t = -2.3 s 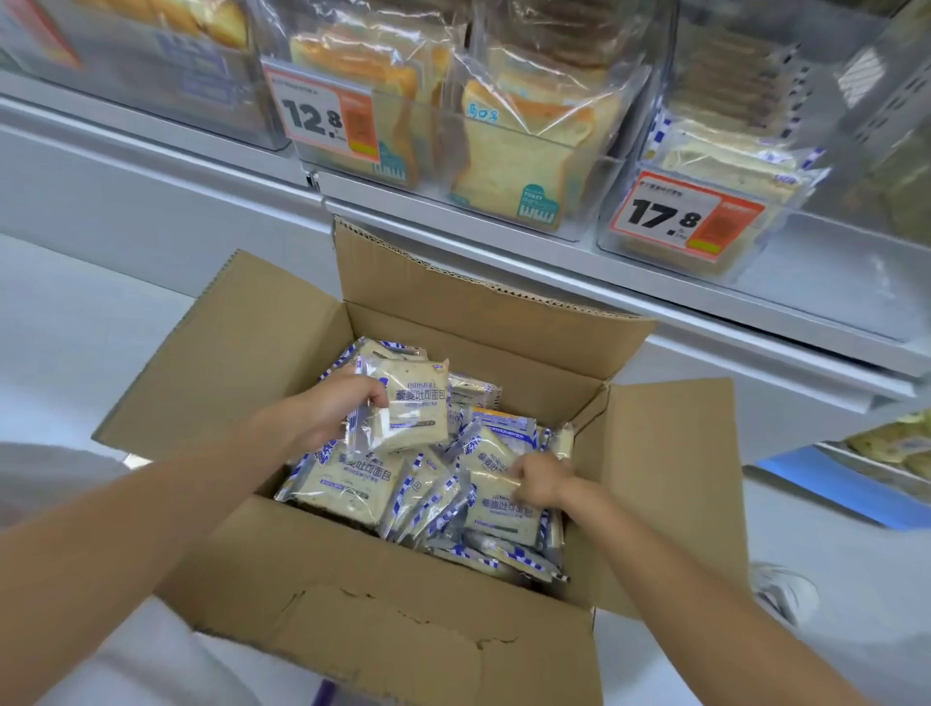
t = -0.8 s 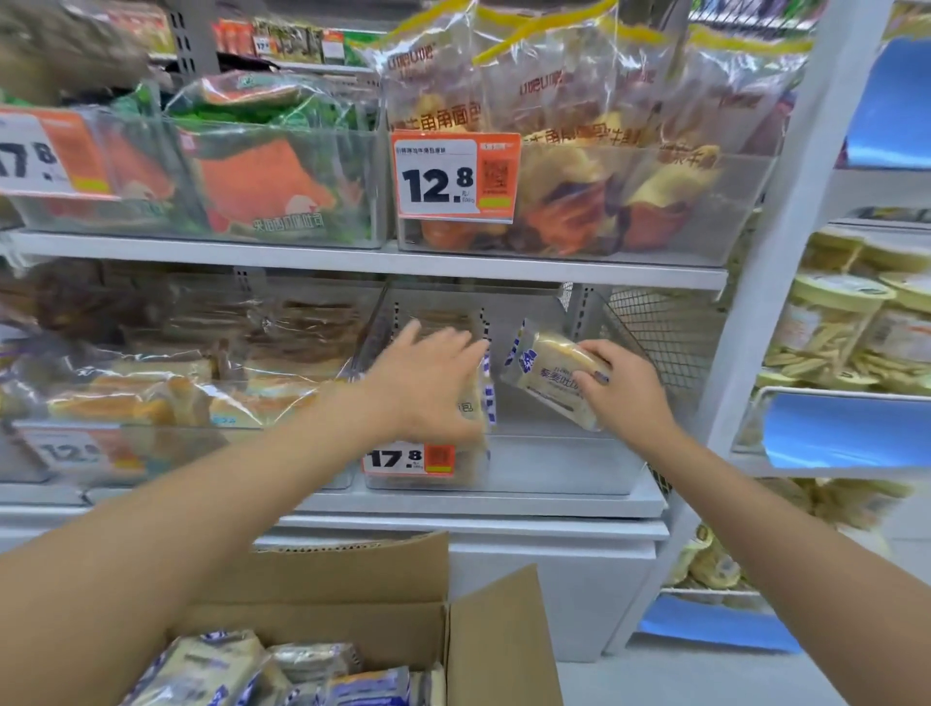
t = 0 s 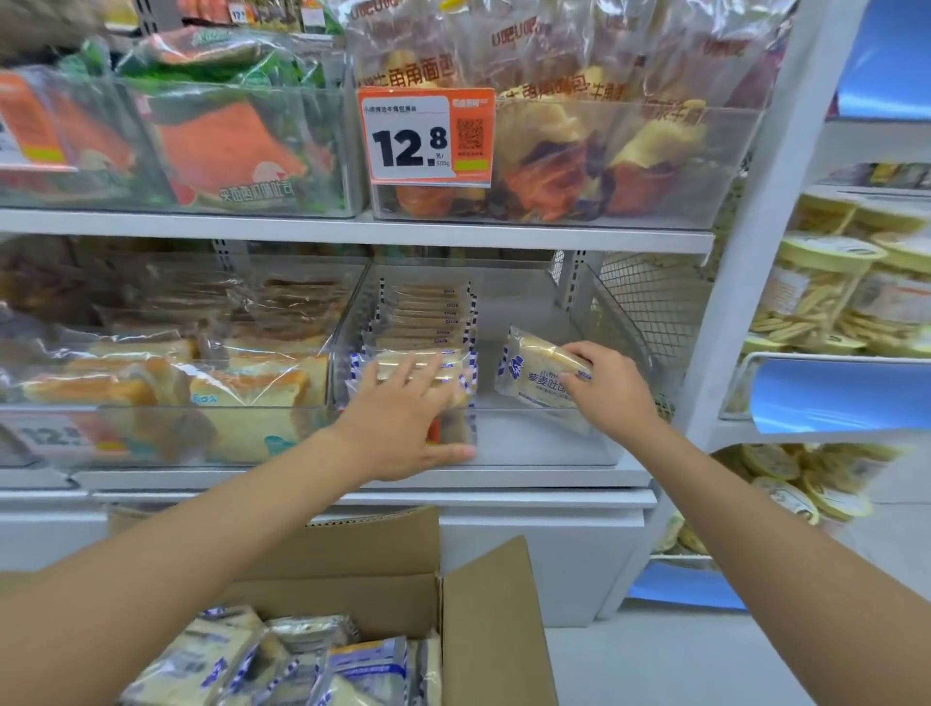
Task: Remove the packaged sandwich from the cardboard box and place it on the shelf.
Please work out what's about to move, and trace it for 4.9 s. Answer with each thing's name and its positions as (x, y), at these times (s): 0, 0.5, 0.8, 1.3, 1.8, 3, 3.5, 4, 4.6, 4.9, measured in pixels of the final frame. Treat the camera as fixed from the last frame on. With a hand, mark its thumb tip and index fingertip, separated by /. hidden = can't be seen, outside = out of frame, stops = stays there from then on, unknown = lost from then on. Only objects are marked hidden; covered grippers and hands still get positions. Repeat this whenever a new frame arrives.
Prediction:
packaged sandwich in blue-checked wrapper: (422, 390) (422, 418) stops
packaged sandwich in blue-checked wrapper: (545, 374) (542, 377) (530, 332) (506, 320) stops
packaged sandwich in blue-checked wrapper: hidden hidden hidden hidden hidden (237, 668) outside outside (118, 615) (243, 544)
packaged sandwich in blue-checked wrapper: hidden hidden hidden hidden hidden hidden (181, 670) outside (215, 580) (275, 523)
left hand: (479, 455)/(461, 384) (486, 378)/(472, 335) (474, 344)/(461, 314) (471, 346)/(461, 314) (429, 343)/(421, 333) (200, 687)/(190, 625) outside outside (53, 579)/(120, 568) (259, 581)/(229, 519)
right hand: (564, 374)/(556, 354) (557, 370)/(552, 357) (541, 316)/(535, 298) (518, 328)/(509, 289) (495, 355)/(498, 343) (251, 660)/(251, 637) outside outside/(248, 685) (242, 592)/(292, 549) (274, 566)/(345, 426)

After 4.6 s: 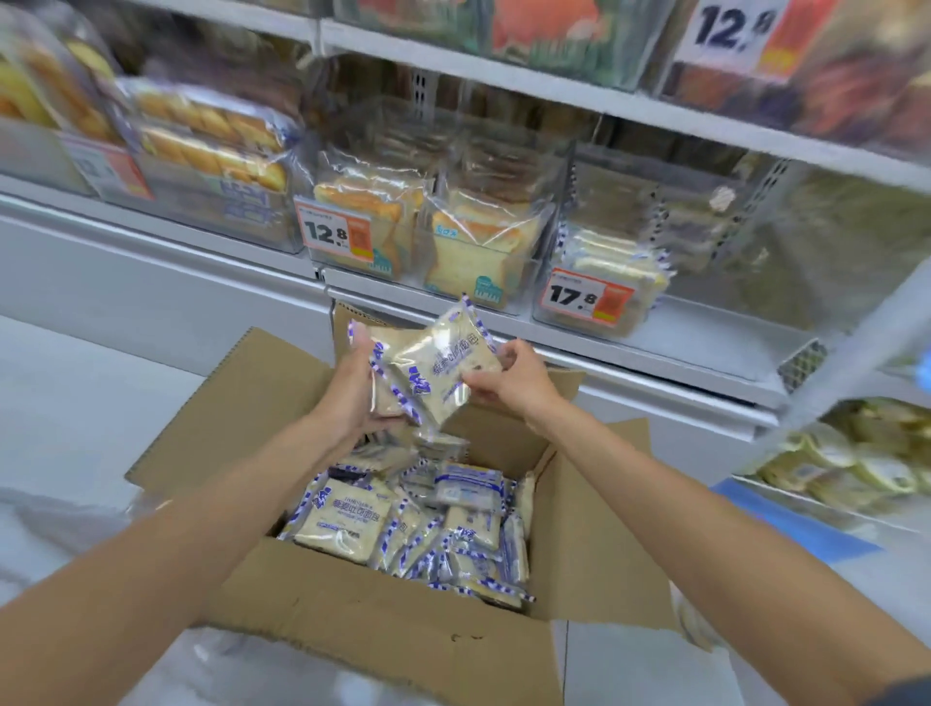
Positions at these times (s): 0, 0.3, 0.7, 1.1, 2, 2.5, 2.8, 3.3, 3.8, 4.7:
packaged sandwich in blue-checked wrapper: (387, 367) (491, 341) (685, 199) (704, 239) (690, 222) hidden hidden hidden hidden hidden
packaged sandwich in blue-checked wrapper: (442, 367) (518, 333) (710, 221) (705, 257) (688, 246) (705, 238) (705, 238) hidden hidden hidden
packaged sandwich in blue-checked wrapper: (343, 520) (343, 520) (343, 520) (343, 520) (343, 520) (343, 520) (343, 520) (343, 507) (327, 422) (612, 235)
packaged sandwich in blue-checked wrapper: hidden hidden hidden hidden hidden hidden hidden hidden (376, 523) (635, 258)
left hand: (369, 326)/(377, 340) (506, 367)/(483, 321) (627, 277)/(631, 186) (657, 247)/(642, 225) (653, 249)/(644, 223) (599, 256)/(594, 259) (444, 399)/(440, 401) (334, 450)/(332, 441) (329, 424)/(326, 417) (637, 293)/(600, 227)
right hand: (460, 380)/(494, 364) (513, 361)/(570, 279) (724, 246)/(735, 199) (706, 273)/(717, 226) (662, 260)/(685, 197) (646, 274)/(646, 264) (509, 435)/(501, 424) (374, 504)/(377, 489) (390, 517)/(405, 502) (634, 285)/(637, 250)

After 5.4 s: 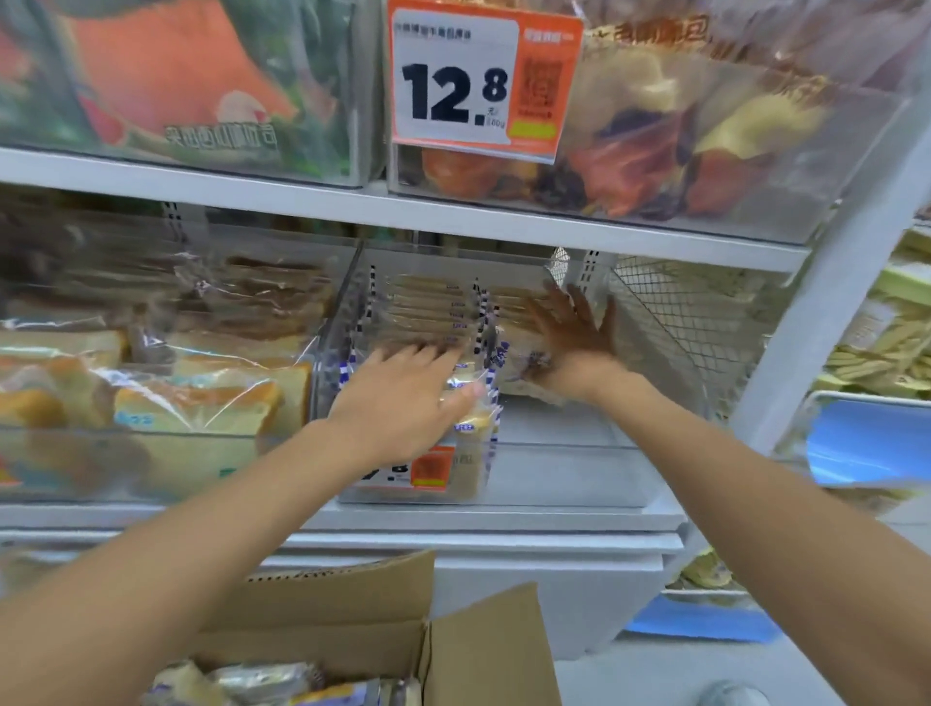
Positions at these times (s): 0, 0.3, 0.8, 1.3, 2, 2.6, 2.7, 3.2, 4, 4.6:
packaged sandwich in blue-checked wrapper: outside outside outside outside outside outside outside outside (205, 603) (550, 372)
packaged sandwich in blue-checked wrapper: hidden hidden hidden hidden outside outside outside outside (251, 642) (558, 402)
left hand: (478, 382)/(463, 344) (479, 381)/(461, 347) (439, 387)/(434, 379) outside outside outside outside outside/(102, 700) (252, 653)/(222, 566) (455, 393)/(452, 365)
right hand: (522, 368)/(529, 297) (511, 387)/(524, 310) (514, 368)/(513, 333) outside outside outside outside outside/(153, 669) (267, 637)/(285, 551) (560, 406)/(553, 348)

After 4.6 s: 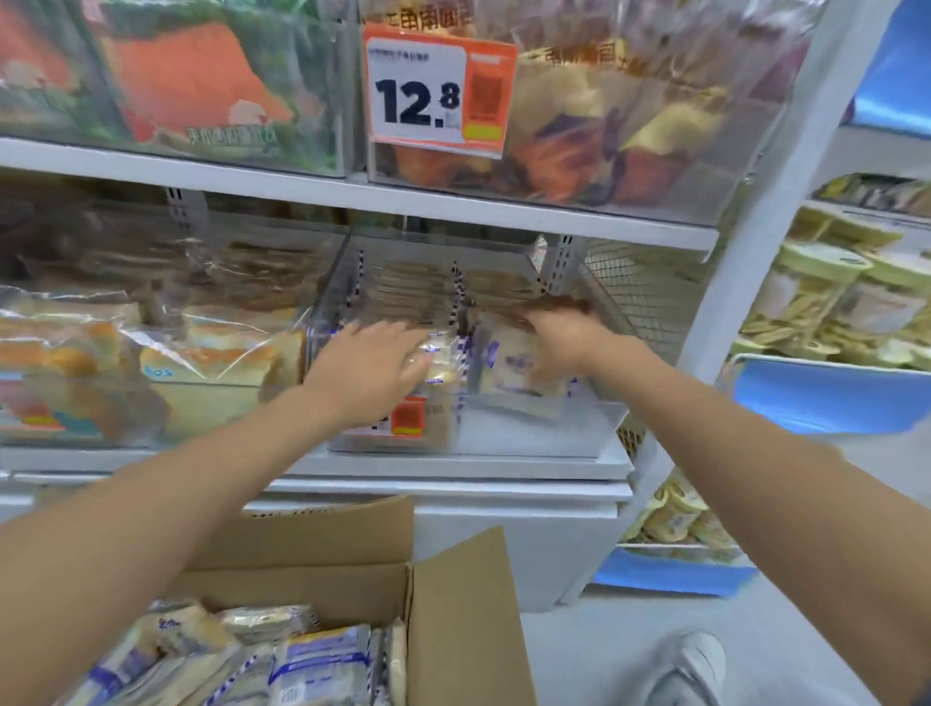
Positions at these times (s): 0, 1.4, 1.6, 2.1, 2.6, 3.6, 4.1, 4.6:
packaged sandwich in blue-checked wrapper: (516, 344) (503, 337) (499, 336) hidden hidden hidden hidden hidden
packaged sandwich in blue-checked wrapper: (521, 367) (503, 362) (501, 364) (508, 372) stops
left hand: (428, 355)/(429, 335) (427, 356)/(424, 336) (426, 356)/(425, 335) (433, 351)/(427, 332) (239, 554)/(242, 551) (120, 691)/(102, 655) outside/(148, 676) outside/(25, 689)
right hand: (524, 373)/(520, 324) (501, 388)/(483, 294) (488, 390)/(482, 292) (495, 366)/(523, 291) (323, 514)/(316, 489) (149, 656)/(177, 679) (235, 642)/(219, 657) (206, 677)/(215, 634)

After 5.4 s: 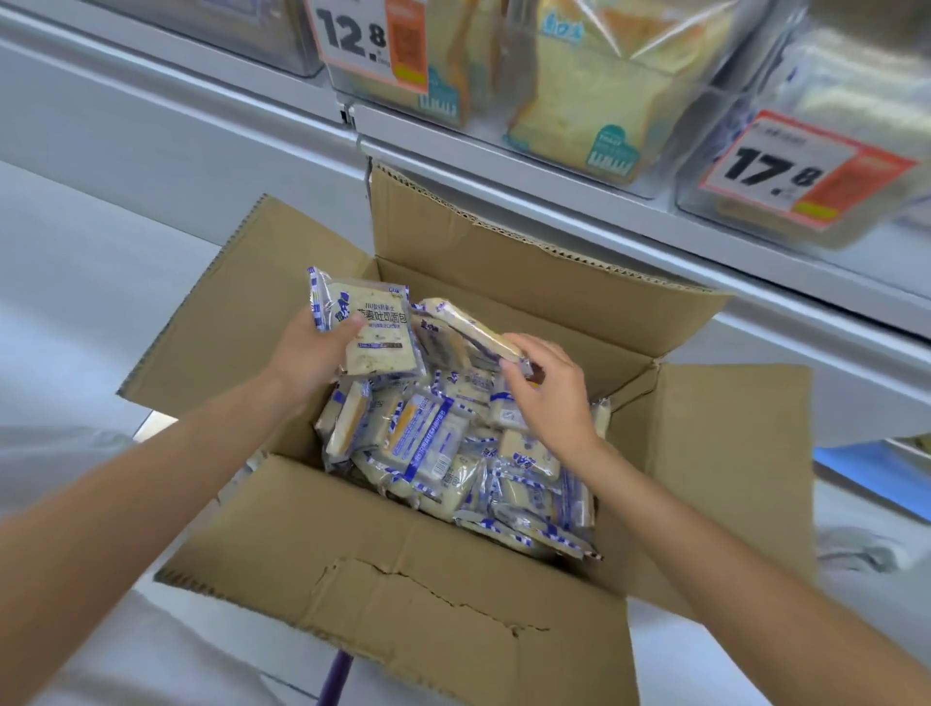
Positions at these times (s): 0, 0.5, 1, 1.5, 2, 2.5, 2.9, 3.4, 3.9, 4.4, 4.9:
packaged sandwich in blue-checked wrapper: (370, 326) (580, 289) outside outside outside outside outside outside hidden hidden hidden
packaged sandwich in blue-checked wrapper: (474, 336) (591, 262) outside outside outside outside outside outside outside stops
left hand: (361, 314)/(366, 313) (587, 297)/(574, 248) outside outside/(906, 53) outside/(873, 78) outside/(877, 77) outside/(880, 74) outside/(900, 63) (624, 287)/(620, 295) (405, 399)/(410, 401) (511, 402)/(498, 371)
right hand: (507, 363)/(505, 333) (604, 320)/(646, 217) outside outside outside outside outside outside (752, 249)/(733, 242) (527, 443)/(534, 405) (553, 382)/(528, 380)

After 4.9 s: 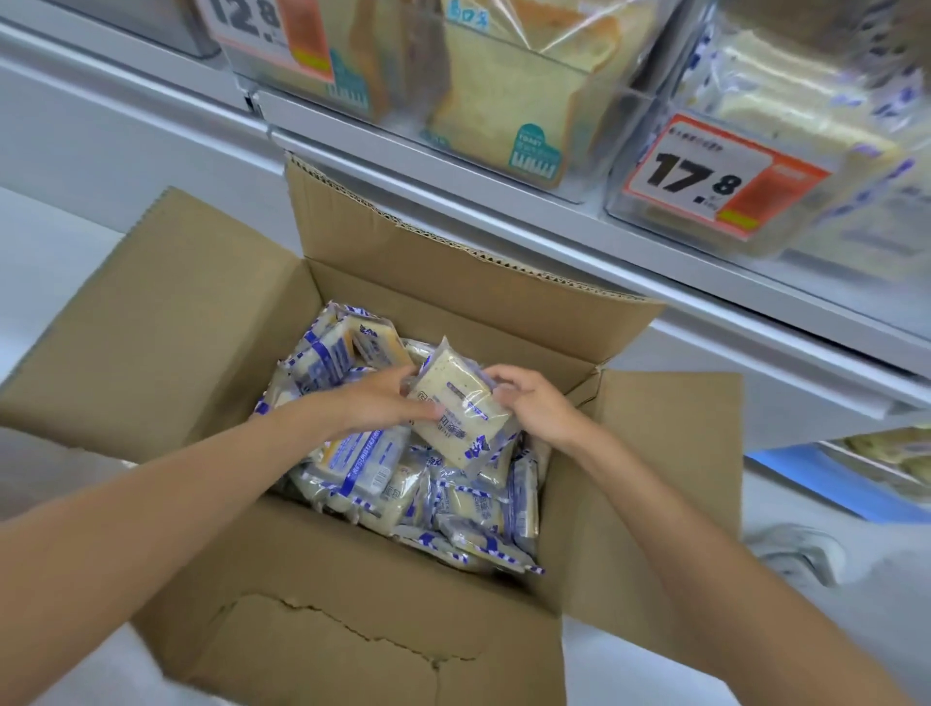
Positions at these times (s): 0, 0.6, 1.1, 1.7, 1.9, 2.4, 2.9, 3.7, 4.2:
packaged sandwich in blue-checked wrapper: (461, 405) (389, 368) (312, 348) (299, 333) (336, 328) (827, 125) (921, 141) outside outside
packaged sandwich in blue-checked wrapper: (361, 454) (361, 454) (360, 446) (409, 358) (440, 320) (879, 173) (918, 177) (866, 242) (844, 249)
left hand: (445, 415)/(436, 380) (384, 361)/(336, 278) (297, 373)/(294, 348) (297, 363)/(291, 335) (341, 355)/(341, 350) (864, 256)/(880, 118) (846, 156)/(851, 92) (886, 149)/(858, 75) (848, 157)/(856, 72)
right hand: (491, 391)/(464, 390) (439, 372)/(436, 366) (377, 442)/(381, 419) (447, 346)/(434, 330) (491, 321)/(480, 298) (907, 261)/outside outside outside outside

